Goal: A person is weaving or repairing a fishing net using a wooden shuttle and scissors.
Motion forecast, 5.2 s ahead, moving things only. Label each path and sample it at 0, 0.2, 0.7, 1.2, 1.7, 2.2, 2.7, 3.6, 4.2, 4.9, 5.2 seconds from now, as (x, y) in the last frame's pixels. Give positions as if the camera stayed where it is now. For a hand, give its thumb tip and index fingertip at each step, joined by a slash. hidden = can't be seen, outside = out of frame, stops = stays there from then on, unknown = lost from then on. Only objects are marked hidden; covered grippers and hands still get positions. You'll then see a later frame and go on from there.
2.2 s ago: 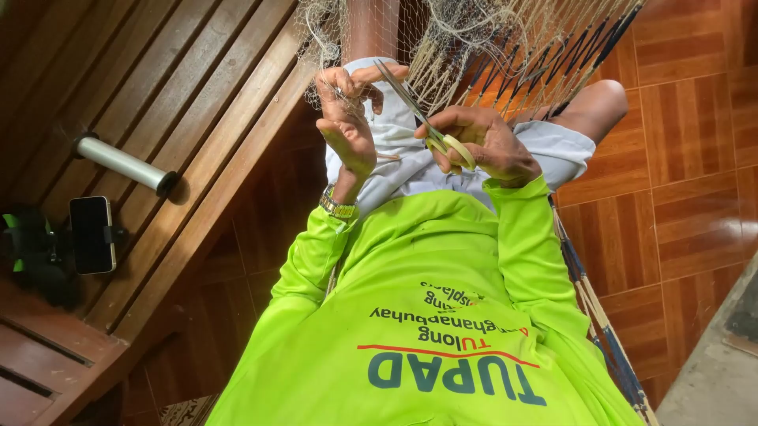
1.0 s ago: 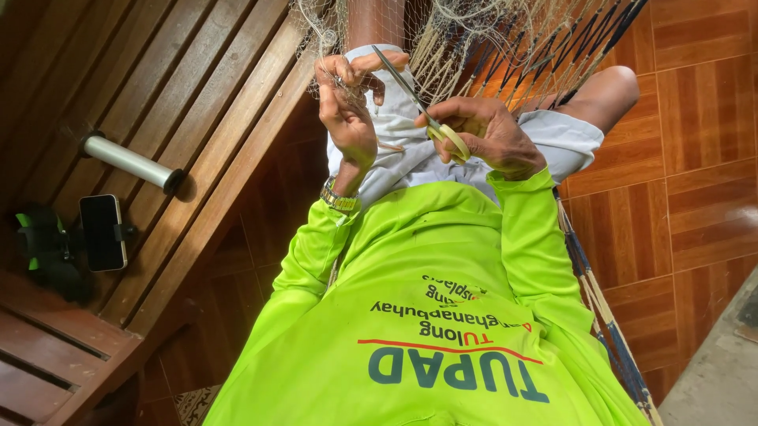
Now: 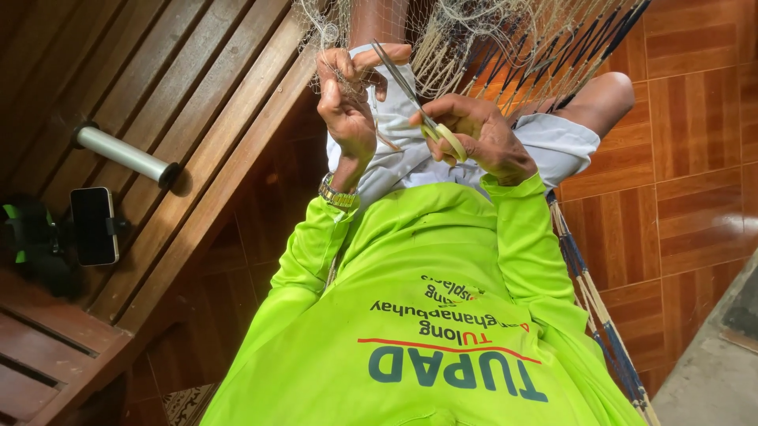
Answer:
scissors with yellow handles: (420, 109) (422, 107) (421, 106) (249, 114) (243, 97) (264, 91) stops
thin wooden netting shuttle: (385, 138) (386, 138) (385, 138) (384, 97) (391, 121) (385, 111) (403, 116) (552, 77) (576, 90) (581, 62) (590, 63)
white mesh fishing net: (385, 22) (387, 21) (389, 22) (392, 10) outside (407, 6) (424, 13) (482, 54) (484, 46) (484, 17) (492, 29)
left hand: (333, 81)/(350, 75) (332, 79)/(350, 74) (337, 83)/(350, 77) (342, 51)/(363, 44) (341, 26)/(357, 32) (330, 41)/(337, 50) (346, 51)/(357, 59) (353, 52)/(343, 62) (350, 76)/(340, 80) (368, 43)/(358, 49) (389, 45)/(374, 64)
right hand: (445, 141)/(414, 124) (447, 140)/(417, 121) (442, 137)/(417, 118) (263, 142)/(255, 110) (255, 96)/(250, 91) (405, 103)/(421, 99) (409, 120)/(398, 114) (510, 58)/(502, 63) (544, 74)/(530, 79) (552, 47)/(538, 52) (559, 49)/(545, 50)

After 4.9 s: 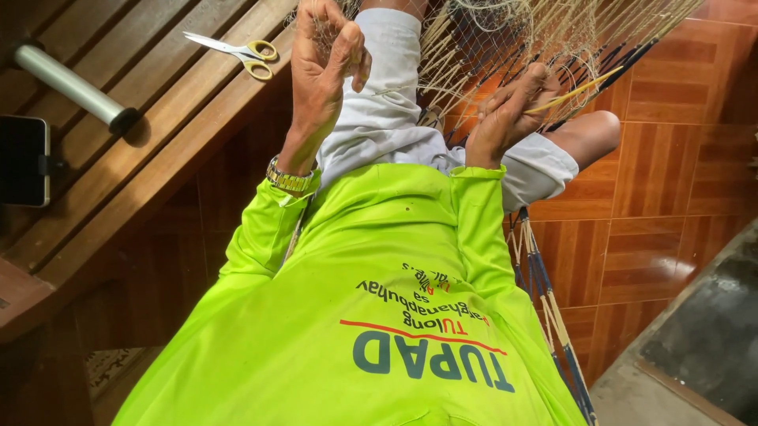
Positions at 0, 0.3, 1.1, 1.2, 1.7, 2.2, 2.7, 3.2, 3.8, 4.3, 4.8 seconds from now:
thin wooden netting shuttle: (564, 96) (571, 99) (576, 99) (574, 102) (571, 105) (563, 104) (560, 104) (561, 104) (563, 98) (540, 132) (495, 66)
white mesh fishing net: (480, 30) (485, 44) (495, 59) (496, 58) (495, 53) (485, 37) (481, 31) (485, 34) (465, 24) (448, 19) (454, 26)
left hand: (355, 29)/(344, 32) (376, 36)/(358, 52) (349, 4)/(351, 42) (348, 7)/(365, 40) (353, 28)/(358, 57) (369, 49)/(372, 60) (370, 37)/(354, 61) (381, 36)/(413, 60) (373, 54)/(423, 79) (367, 50)/(402, 81) (375, 50)/(436, 63)
right hand: (540, 75)/(526, 76) (545, 78)/(533, 75) (551, 79)/(537, 75) (548, 80)/(534, 78) (543, 84)/(534, 77) (535, 82)/(522, 86) (533, 83)/(521, 85) (532, 83)/(522, 82) (528, 83)/(528, 70) (520, 140)/(514, 123) (486, 101)/(480, 88)

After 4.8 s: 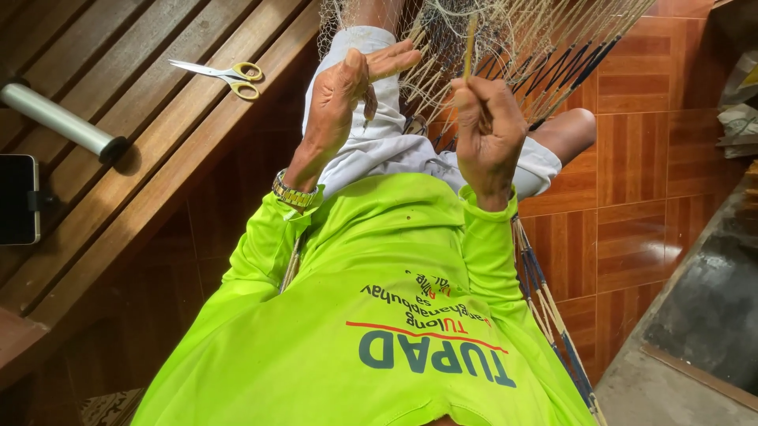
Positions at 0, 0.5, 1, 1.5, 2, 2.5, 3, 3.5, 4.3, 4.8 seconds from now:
thin wooden netting shuttle: (468, 62) (419, 93) (413, 92) (411, 92) (417, 92) (407, 103) (408, 105) (411, 97) (389, 62) (398, 66)
white mesh fishing net: (426, 26) (425, 20) (427, 19) (427, 18) (427, 17) (431, 19) (429, 20) (429, 20) (437, 18) (438, 7)
left hand: (355, 53)/(413, 63) (363, 58)/(418, 66) (367, 58)/(420, 69) (366, 59)/(419, 69) (366, 59)/(418, 67) (370, 57)/(422, 70) (366, 55)/(420, 70) (368, 55)/(420, 71) (392, 73)/(407, 88) (324, 47)/(324, 24)
right hand: (464, 94)/(456, 84) (434, 123)/(419, 117) (426, 122)/(413, 113) (423, 122)/(411, 114) (430, 121)/(417, 113) (421, 128)/(415, 122) (424, 130)/(419, 123) (425, 119)/(418, 112) (404, 84)/(402, 54) (418, 74)/(414, 59)

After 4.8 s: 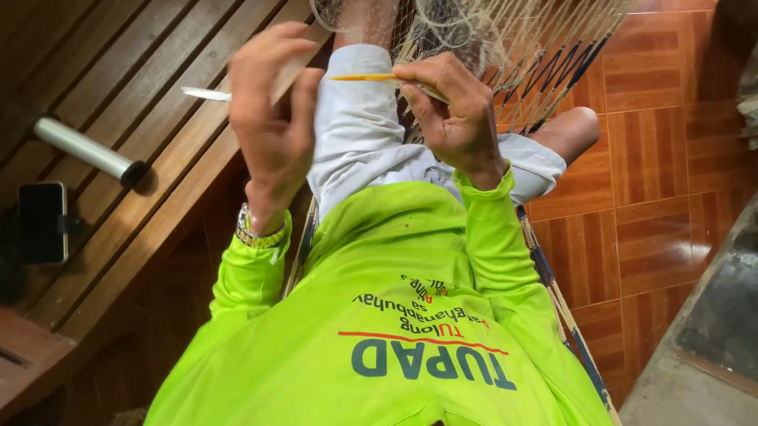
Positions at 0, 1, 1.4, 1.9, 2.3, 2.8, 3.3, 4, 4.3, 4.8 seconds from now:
thin wooden netting shuttle: (385, 78) (410, 82) (372, 74) (360, 100) (339, 96) (324, 47) (325, 46) (332, 49) (330, 45) (318, 45)
left hand: (313, 65)/(311, 44) (389, 68)/(364, 68) (350, 83)/(355, 63) (358, 122)/(355, 117) (374, 114)/(379, 104) (362, 63)/(357, 83) (361, 57)/(359, 81) (369, 64)/(372, 83) (368, 61)/(374, 80) (355, 55)/(361, 72)
right hand: (404, 85)/(400, 71) (433, 89)/(432, 82) (444, 95)/(445, 98) (425, 93)/(420, 91) (421, 96)/(418, 92) (457, 112)/(455, 115) (492, 89)/(485, 98) (401, 156)/(407, 109) (374, 144)/(378, 129) (435, 104)/(429, 112)

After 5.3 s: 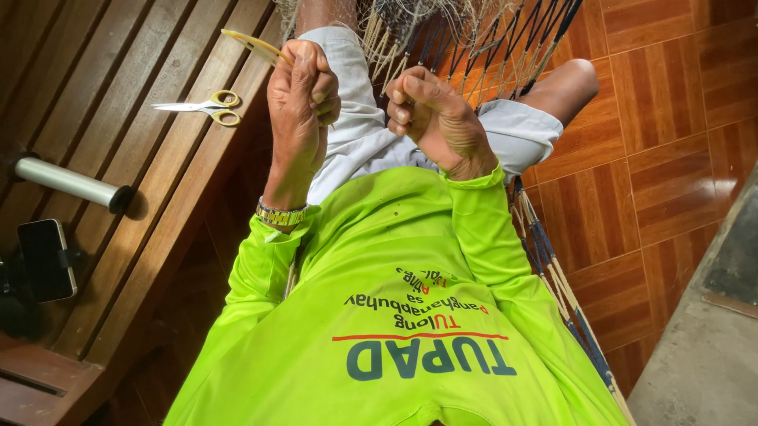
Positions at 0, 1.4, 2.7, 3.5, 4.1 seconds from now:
thin wooden netting shuttle: (267, 47) (281, 87) (283, 122) (271, 107) (300, 116)
left hand: (309, 49)/(318, 70) (328, 88)/(339, 96) (333, 91)/(337, 96) (319, 92)/(331, 100) (343, 100)/(347, 103)
right hand: (409, 82)/(407, 91) (395, 83)/(395, 87) (348, 65)/(344, 83) (349, 80)/(344, 87) (350, 97)/(348, 98)

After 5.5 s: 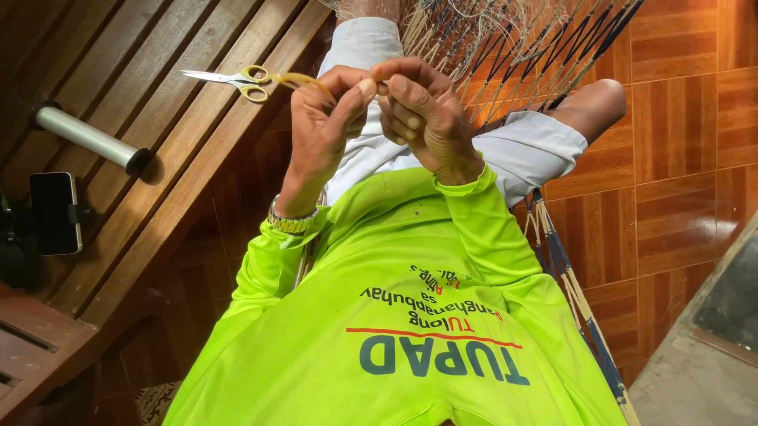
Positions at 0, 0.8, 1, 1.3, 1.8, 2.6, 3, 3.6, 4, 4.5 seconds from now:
thin wooden netting shuttle: (314, 84) (356, 107) (347, 108) (335, 114) (345, 122) (334, 121) (349, 130) (341, 131) (337, 120) (325, 124)
left hand: (368, 88)/(375, 102) (406, 106)/(405, 103) (402, 104)/(405, 106) (387, 103)/(397, 107) (388, 107)/(389, 102) (379, 102)/(385, 102) (384, 106)/(388, 102) (381, 106)/(367, 83) (375, 105)/(354, 77) (373, 103)/(364, 130)
right hand: (396, 81)/(375, 77) (407, 86)/(408, 93) (416, 96)/(415, 102) (426, 93)/(412, 84) (395, 101)/(394, 97) (404, 87)/(403, 86) (401, 106)/(397, 90) (400, 86)/(400, 89) (388, 78)/(390, 81) (416, 54)/(418, 57)

